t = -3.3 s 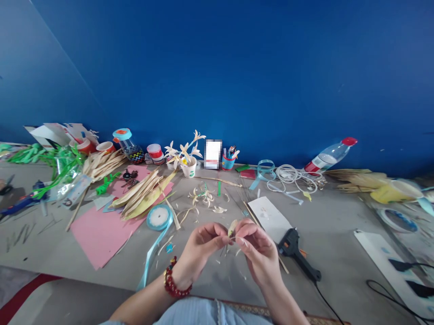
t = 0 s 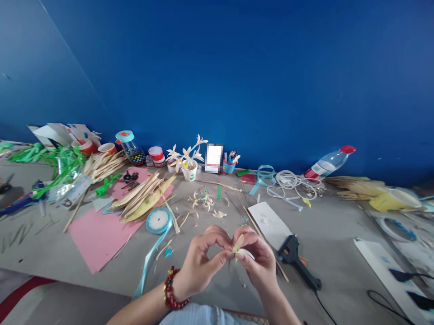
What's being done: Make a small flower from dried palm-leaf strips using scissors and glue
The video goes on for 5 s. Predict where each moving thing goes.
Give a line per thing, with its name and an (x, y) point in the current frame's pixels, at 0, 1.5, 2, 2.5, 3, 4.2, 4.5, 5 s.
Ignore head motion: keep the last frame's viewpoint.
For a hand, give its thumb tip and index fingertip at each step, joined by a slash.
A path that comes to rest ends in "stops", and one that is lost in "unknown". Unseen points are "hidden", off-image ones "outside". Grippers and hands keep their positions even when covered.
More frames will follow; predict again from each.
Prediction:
small palm-leaf flower on a stem: (237, 249) (222, 230) (221, 229) (222, 234) (217, 236) (208, 225) (206, 222) (207, 221)
left hand: (233, 251)/(232, 255) (219, 236)/(220, 241) (220, 237)/(219, 241) (222, 243)/(221, 248) (216, 242)/(216, 247) (207, 229)/(207, 232) (204, 225)/(204, 230) (205, 223)/(205, 230)
right hand: (238, 253)/(240, 250) (222, 245)/(219, 246) (223, 244)/(219, 248) (225, 248)/(224, 252) (221, 250)/(219, 254) (240, 228)/(235, 229) (248, 221)/(238, 202) (251, 224)/(244, 209)

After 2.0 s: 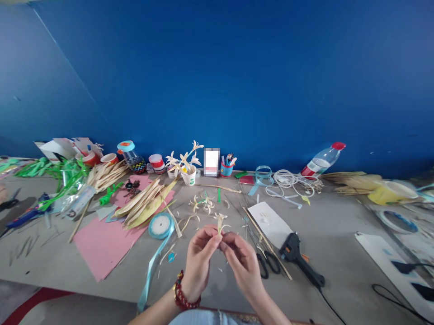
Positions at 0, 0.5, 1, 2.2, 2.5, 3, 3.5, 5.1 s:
small palm-leaf flower on a stem: (220, 229) (221, 233) (217, 236) (208, 226) (206, 223) (206, 222) (208, 222) (214, 227)
black hot glue gun: (296, 254) (296, 254) (296, 254) (296, 254) (296, 254) (296, 254) (296, 254) (311, 256)
left hand: (219, 236)/(219, 240) (221, 241)/(221, 247) (216, 241)/(216, 246) (207, 230)/(207, 233) (204, 226)/(204, 231) (205, 224)/(205, 231) (207, 226)/(207, 231) (213, 231)/(212, 237)
right hand: (224, 243)/(220, 248) (225, 246)/(225, 251) (222, 249)/(220, 254) (241, 229)/(236, 230) (248, 221)/(237, 203) (251, 224)/(243, 209) (267, 232)/(265, 229) (309, 257)/(309, 250)

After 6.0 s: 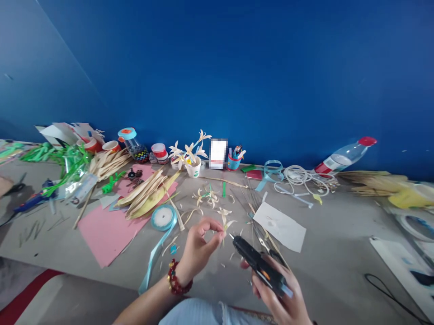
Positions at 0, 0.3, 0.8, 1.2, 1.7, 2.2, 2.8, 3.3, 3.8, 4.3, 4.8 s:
small palm-leaf flower on a stem: (226, 227) (227, 228) (227, 228) (227, 229) (228, 230) (228, 230) (228, 229) (228, 229) (229, 230) (227, 229) (204, 217)
black hot glue gun: (259, 264) (257, 262) (255, 261) (255, 262) (256, 264) (256, 264) (256, 264) (257, 264) (262, 264) (257, 262) (307, 249)
left hand: (222, 233)/(222, 236) (223, 233)/(223, 238) (225, 233)/(223, 238) (226, 233)/(224, 239) (225, 234)/(225, 240) (225, 234)/(225, 239) (226, 234)/(225, 239) (225, 234)/(225, 239) (228, 235)/(226, 241) (229, 235)/(226, 241) (202, 222)/(200, 225)
right hand: (257, 275)/(252, 265) (255, 274)/(253, 259) (253, 271)/(251, 258) (254, 272)/(252, 259) (255, 272)/(251, 263) (254, 271)/(252, 265) (254, 270)/(252, 264) (255, 270)/(253, 264) (257, 268)/(254, 266) (255, 269)/(251, 261) (302, 255)/(307, 251)

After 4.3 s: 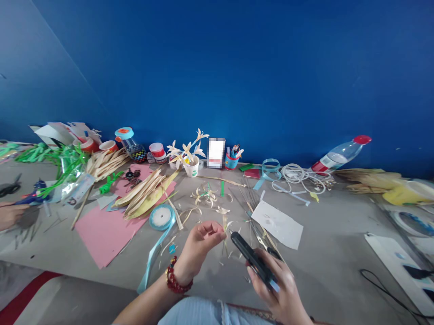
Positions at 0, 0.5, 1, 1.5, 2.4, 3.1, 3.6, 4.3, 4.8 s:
small palm-leaf flower on a stem: (225, 227) (202, 216) (206, 223) (205, 224) (210, 221) (227, 226) (228, 227) stops
black hot glue gun: (254, 259) (303, 246) (297, 252) stops
curved palm-leaf petal: hidden hidden hidden hidden (225, 214) (233, 228) (231, 232) (233, 235) (234, 236)
left hand: (227, 232)/(224, 239) (200, 221)/(198, 224) (205, 227)/(203, 232) (204, 229)/(202, 234) (209, 224)/(208, 231) (225, 231)/(222, 235) (227, 234)/(224, 238) stops
right hand: (252, 266)/(249, 258) (299, 251)/(304, 248) (274, 232)/(271, 230) (223, 207)/(222, 210) (231, 208)/(232, 211) (237, 234)/(237, 232) (238, 235)/(234, 235) (237, 236)/(229, 234) (240, 239)/(238, 239)

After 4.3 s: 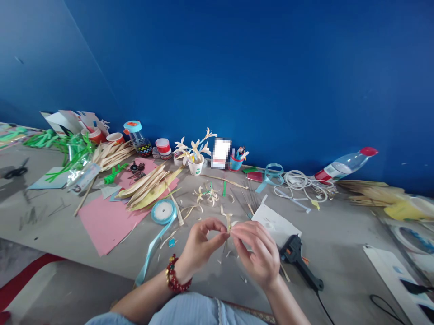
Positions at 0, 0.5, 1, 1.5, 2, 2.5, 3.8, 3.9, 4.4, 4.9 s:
small palm-leaf flower on a stem: (229, 227) (231, 229) (234, 235) (235, 235) (235, 237) (238, 238) (225, 223) (223, 222) (224, 224) (229, 230)
curved palm-leaf petal: (234, 233) (235, 235) (240, 244) (240, 244) (240, 247) (242, 249) hidden hidden hidden hidden
left hand: (228, 233)/(225, 237) (227, 232)/(225, 237) (228, 237)/(230, 240) (228, 238)/(230, 242) (229, 240)/(231, 244) (231, 241)/(233, 245) (225, 230)/(222, 234) (223, 229)/(220, 232) (223, 229)/(220, 234) (227, 234)/(225, 238)
right hand: (238, 235)/(231, 232) (241, 238)/(240, 238) (237, 239)/(237, 240) (238, 240)/(237, 242) (240, 241)/(237, 245) (241, 245)/(240, 246) (255, 233)/(252, 247) (264, 230)/(265, 251) (245, 235)/(249, 248) (233, 236)/(232, 234)

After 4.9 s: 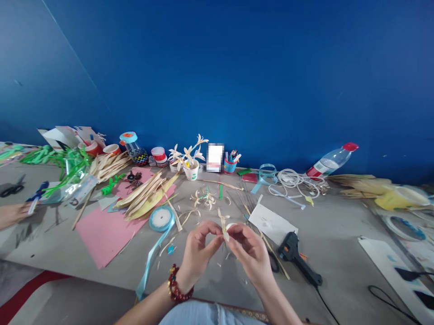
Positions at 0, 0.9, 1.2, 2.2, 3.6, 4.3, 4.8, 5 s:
small palm-leaf flower on a stem: (224, 230) (226, 233) (221, 227) (225, 232) (212, 226) (216, 227) (259, 223) (280, 229)
left hand: (223, 235)/(222, 239) (225, 238)/(223, 241) (222, 232)/(221, 237) (225, 239)/(222, 243) (208, 230)/(208, 234) (213, 232)/(212, 236) (255, 226)/(257, 229) (273, 230)/(278, 233)
right hand: (229, 236)/(228, 234) (228, 241)/(230, 234) (225, 241)/(225, 239) (225, 244)/(224, 247) (270, 239)/(270, 236) (303, 260)/(305, 255) stops

